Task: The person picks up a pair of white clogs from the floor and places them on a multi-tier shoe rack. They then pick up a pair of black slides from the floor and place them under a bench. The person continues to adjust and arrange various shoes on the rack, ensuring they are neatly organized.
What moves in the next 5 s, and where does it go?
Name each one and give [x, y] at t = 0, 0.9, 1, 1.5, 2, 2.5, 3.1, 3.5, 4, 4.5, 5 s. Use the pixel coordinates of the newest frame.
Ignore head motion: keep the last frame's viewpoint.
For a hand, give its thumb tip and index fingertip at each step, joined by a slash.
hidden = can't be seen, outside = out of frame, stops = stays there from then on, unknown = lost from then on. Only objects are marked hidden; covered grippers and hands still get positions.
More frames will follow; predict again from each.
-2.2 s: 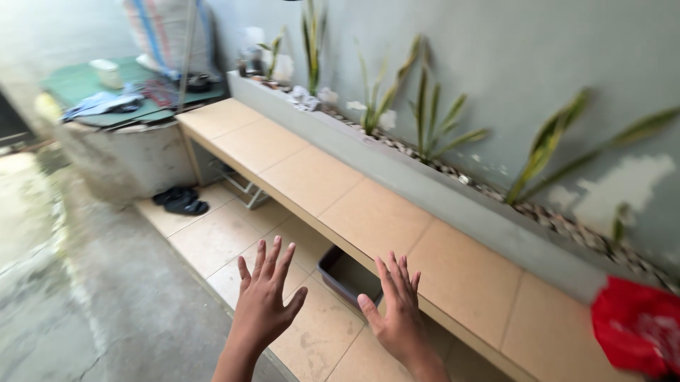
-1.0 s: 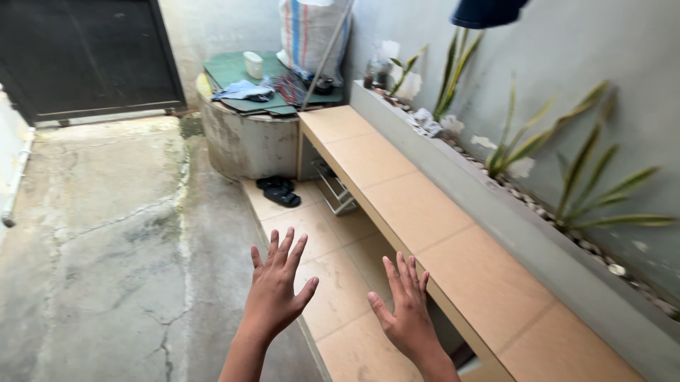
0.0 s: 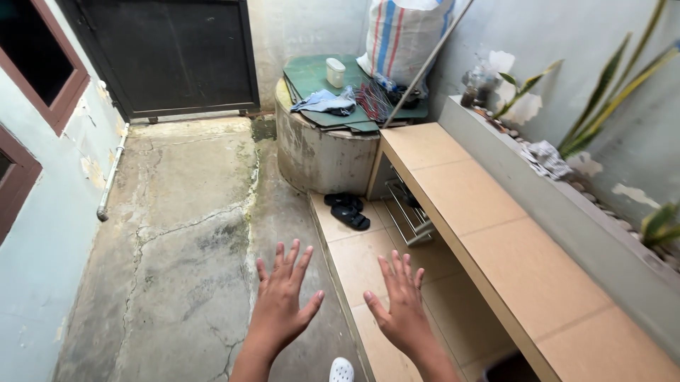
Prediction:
black two-strap slide sandal: [351, 218] [351, 218] [351, 218] [351, 218] [351, 218] [351, 218] [351, 218] [351, 218] [351, 218] [357, 207] [320, 190]
left hand: [323, 294]/[310, 249] [314, 190]/[304, 158] [311, 179]/[303, 149] [296, 133]/[294, 105] [285, 118]/[285, 94] [299, 107]/[300, 85] [310, 136]/[315, 120] [309, 154]/[316, 142] [305, 183]/[312, 170] [306, 191]/[313, 178] [312, 202]/[312, 196]
right hand: [366, 293]/[379, 257] [339, 187]/[348, 166] [336, 177]/[346, 157] [321, 133]/[336, 120] [313, 117]/[331, 108] [335, 104]/[349, 97] [348, 157]/[363, 156] [335, 193]/[346, 196] [349, 219]/[356, 223] [357, 212]/[367, 216] [323, 194]/[322, 194]

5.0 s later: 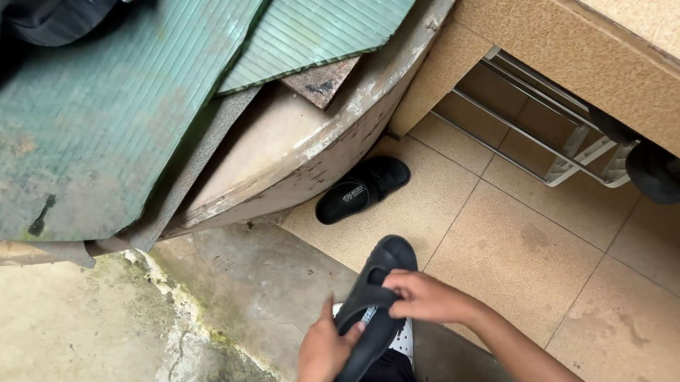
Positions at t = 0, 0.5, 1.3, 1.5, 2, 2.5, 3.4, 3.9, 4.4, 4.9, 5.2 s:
black two-strap slide sandal: [374, 302] [314, 289] [334, 282] [343, 278] [346, 274] [362, 275] [371, 270] [413, 293] [534, 150] [535, 122] [476, 217]
black two-strap slide sandal: [362, 190] [345, 180] [369, 222] [377, 218] [399, 223] [574, 143] [606, 129] stops
left hand: [365, 324]/[332, 292] [304, 319]/[289, 311] [326, 305]/[311, 297] [334, 302]/[314, 294] [340, 301]/[322, 295] [353, 301]/[333, 291] [362, 295]/[342, 282] [382, 319]/[367, 280] [388, 291]/[370, 246] [396, 295]/[384, 250] [405, 297]/[393, 253]
right hand: [392, 306]/[388, 305] [356, 179]/[369, 164] [401, 240]/[406, 246] [400, 249]/[416, 243] [406, 269]/[410, 275] [534, 195]/[533, 197] [560, 188]/[554, 184] [453, 256]/[445, 252] [511, 207]/[509, 207] [518, 149]/[521, 145] [509, 147]/[505, 142]

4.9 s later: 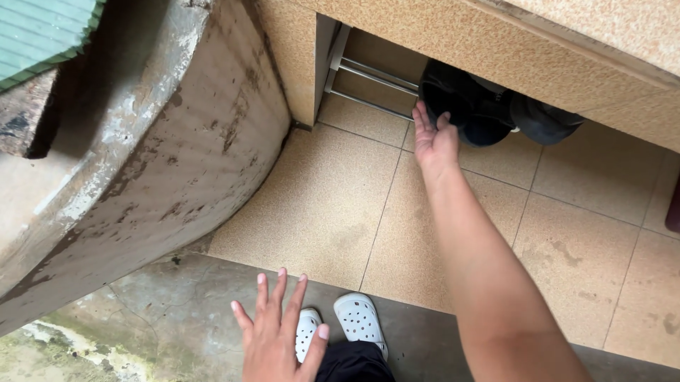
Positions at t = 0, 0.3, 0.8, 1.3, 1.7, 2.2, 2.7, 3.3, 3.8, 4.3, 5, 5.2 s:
black two-strap slide sandal: [444, 93] [398, 217] [398, 217] [398, 217] [398, 217] [398, 217] [398, 217] [398, 217] [398, 217] hidden hidden hidden
left hand: [325, 328]/[302, 278] [335, 328]/[314, 279] [335, 327]/[315, 280] [343, 376]/[321, 318] outside outside outside outside outside outside outside outside
right hand: [442, 117]/[446, 111] [433, 117]/[429, 112] [437, 131]/[433, 126] [386, 338]/[417, 286] outside outside outside outside outside outside outside outside

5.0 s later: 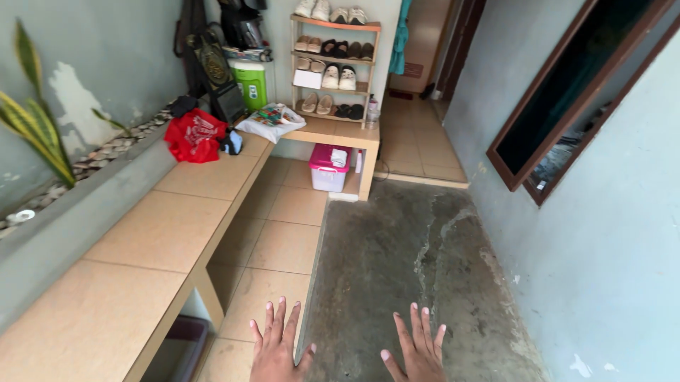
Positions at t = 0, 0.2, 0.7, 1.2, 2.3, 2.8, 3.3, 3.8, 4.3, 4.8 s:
left hand: [314, 347]/[297, 305] [329, 331]/[315, 289] [376, 280]/[369, 237] [416, 240]/[405, 208] [408, 179]/[408, 150] [408, 167]/[407, 140] [410, 144]/[407, 121] [400, 134]/[396, 111] [388, 128]/[383, 105] [357, 119]/[351, 99]
right hand: [382, 348]/[396, 314] [390, 333]/[407, 300] [415, 273]/[432, 249] [416, 232]/[435, 215] [435, 174]/[447, 159] [439, 160]/[450, 147] [429, 147]/[437, 130] [417, 134]/[417, 123] [401, 132]/[401, 125] [374, 134]/[377, 125]

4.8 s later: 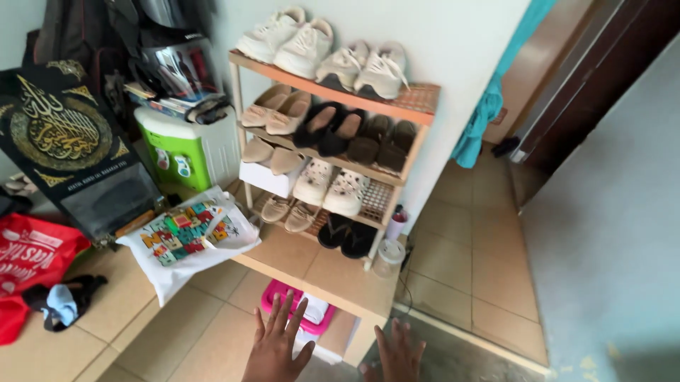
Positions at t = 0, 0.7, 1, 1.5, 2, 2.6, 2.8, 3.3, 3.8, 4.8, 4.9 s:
black flip-flop: [334, 230] [334, 230] [334, 230] [334, 230] [326, 232] [322, 220] stops
black flip-flop: [358, 239] [358, 239] [358, 239] [358, 239] [358, 239] [358, 239] [351, 236] [351, 235] [347, 229] stops
beige loafer with bow: [302, 215] [302, 215] [302, 215] [302, 215] [302, 215] [302, 215] [302, 215] [302, 215] [302, 215] [314, 229] [313, 228]
left hand: [313, 346]/[304, 299] [265, 317]/[256, 276] [257, 304]/[247, 260] [256, 286]/[235, 259] [260, 297]/[233, 267] [259, 291]/[243, 263] [259, 295]/[244, 265] [260, 290]/[248, 259] [259, 288]/[245, 261] [256, 305]/[227, 286] [252, 302]/[227, 285]
right hand: [358, 362]/[378, 325] [319, 334]/[332, 313] [320, 305]/[324, 299] [331, 255]/[328, 261] [329, 256]/[326, 256] [351, 263]/[346, 270] [353, 259]/[348, 263] [354, 262]/[352, 264] [342, 269]/[334, 280] [306, 239]/[308, 238] [306, 238]/[308, 236]

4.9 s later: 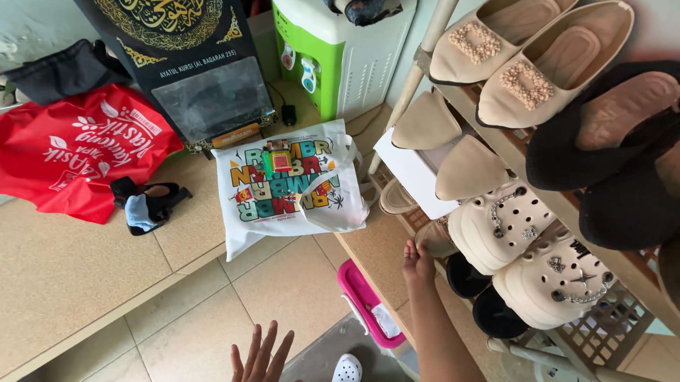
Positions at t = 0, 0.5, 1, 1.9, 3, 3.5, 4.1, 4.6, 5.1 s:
beige loafer with bow: [398, 196] [398, 196] [406, 203] [419, 212] [414, 215] stops
left hand: outside/[291, 331] [301, 381]/[281, 333] [296, 378]/[277, 340] [289, 378]/[272, 340] unknown
right hand: [420, 242]/[423, 239] [396, 220]/[384, 227] [394, 217]/[396, 215] [434, 249]/[431, 249] [405, 227]/[399, 227] [398, 249]/[395, 250] [339, 312]/[376, 256] outside/[384, 348] outside

